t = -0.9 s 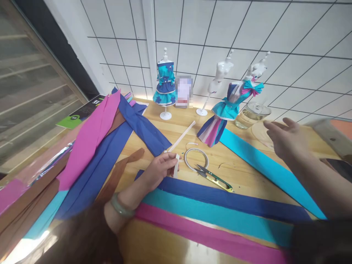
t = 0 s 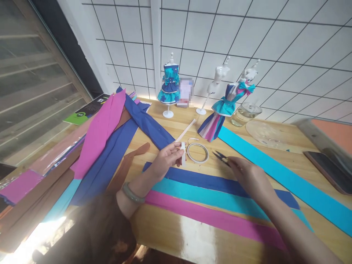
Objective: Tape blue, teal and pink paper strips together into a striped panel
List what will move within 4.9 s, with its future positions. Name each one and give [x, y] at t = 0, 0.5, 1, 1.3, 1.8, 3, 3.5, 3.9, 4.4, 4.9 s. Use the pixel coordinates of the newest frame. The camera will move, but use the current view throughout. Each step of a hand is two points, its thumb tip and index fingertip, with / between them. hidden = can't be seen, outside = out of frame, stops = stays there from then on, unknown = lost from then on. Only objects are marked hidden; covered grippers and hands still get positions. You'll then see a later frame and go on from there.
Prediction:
yellow and black thread snips: [224, 159] [235, 161] stops
thin roll of white tape: [197, 153] [197, 153] [197, 153] [197, 153] [197, 153] [197, 153] [197, 153] [197, 153] [197, 153] [211, 149]
short white tape piece: [183, 153] [184, 155] [190, 160] [191, 162] [181, 157] [188, 162] [187, 161] [186, 162] [188, 163] [180, 160]
left hand: [185, 151]/[187, 146] [187, 153]/[187, 146] [194, 159]/[193, 150] [194, 163]/[195, 153] [182, 155]/[190, 146] [192, 168]/[191, 145] [191, 169]/[189, 144] [191, 169]/[189, 145] [191, 170]/[193, 146] [182, 166]/[190, 143]
right hand: [229, 164]/[226, 162] [213, 168]/[209, 166] [192, 175]/[187, 174] [191, 176]/[190, 182] [193, 178]/[192, 182] [194, 177]/[195, 183] [194, 176]/[194, 181] [197, 173]/[194, 178] [199, 166]/[195, 161] [213, 159]/[211, 154]

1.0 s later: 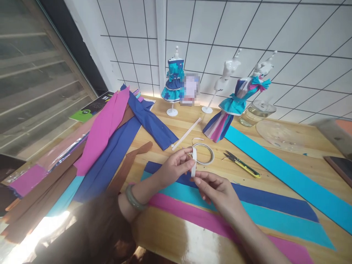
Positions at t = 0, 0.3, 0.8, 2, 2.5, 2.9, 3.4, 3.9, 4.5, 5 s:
yellow and black thread snips: [243, 165] [243, 165] [243, 165] [243, 165] [243, 165] [243, 165] [243, 165] [243, 165] [243, 165] [236, 160]
thin roll of white tape: [202, 153] [202, 153] [202, 153] [202, 153] [202, 153] [202, 153] [201, 154] [217, 150] [194, 139] [195, 138]
short white tape piece: [194, 162] [194, 164] [184, 159] [191, 163] [191, 162] [189, 163] [191, 165] [183, 162] [191, 171] [191, 166]
left hand: [198, 161]/[197, 151] [197, 166]/[199, 154] [185, 156]/[194, 147] [195, 170]/[195, 146] [194, 172]/[193, 144] [194, 172]/[193, 146] [194, 173]/[197, 147] [184, 169]/[194, 144] [193, 180]/[202, 164] [194, 173]/[198, 154]
right hand: [195, 178]/[190, 176] [194, 180]/[193, 185] [196, 182]/[195, 185] [197, 181]/[198, 186] [197, 179]/[197, 184] [200, 177]/[197, 181] [203, 168]/[199, 162] [219, 161]/[216, 155] [210, 146]/[199, 140] [239, 167]/[230, 157]

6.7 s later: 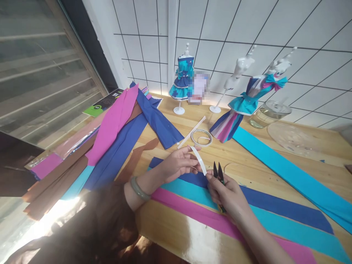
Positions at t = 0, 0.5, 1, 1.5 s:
yellow and black thread snips: [220, 183] [220, 184] [243, 163] [237, 162]
short white tape piece: [200, 160] [197, 162] [197, 162] [204, 178]
left hand: [201, 163]/[202, 150] [206, 174]/[205, 161] [205, 171]/[204, 160] [209, 192]/[212, 186]
right hand: [206, 173]/[206, 176] [203, 175]/[202, 178] [234, 166]/[236, 157] [228, 164]/[230, 154]

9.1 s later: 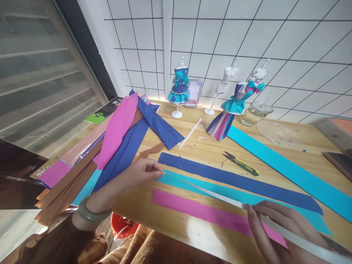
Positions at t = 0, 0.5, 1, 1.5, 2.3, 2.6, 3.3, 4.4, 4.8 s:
thin roll of white tape: [308, 246] [260, 202] [248, 184] [242, 183] [241, 183] [241, 183] [240, 179] [236, 179] [235, 178]
left hand: [164, 174]/[162, 176] [161, 166]/[162, 164] [157, 157]/[162, 149] stops
right hand: [244, 212]/[247, 208] [225, 191]/[226, 191] [216, 178]/[218, 175] [213, 178]/[215, 174] [213, 178]/[215, 173] [212, 178]/[215, 173] [214, 174]/[216, 169] [213, 174]/[215, 171] [213, 174]/[215, 172]

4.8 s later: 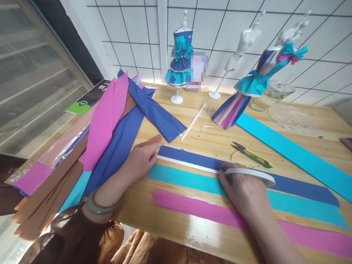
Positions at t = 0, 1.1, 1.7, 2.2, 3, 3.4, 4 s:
left hand: [154, 154]/[163, 145] [156, 153]/[153, 156] [158, 154]/[153, 159] [169, 154]/[161, 159] [162, 153]/[154, 159] [172, 156]/[164, 163] [205, 156]/[197, 161]

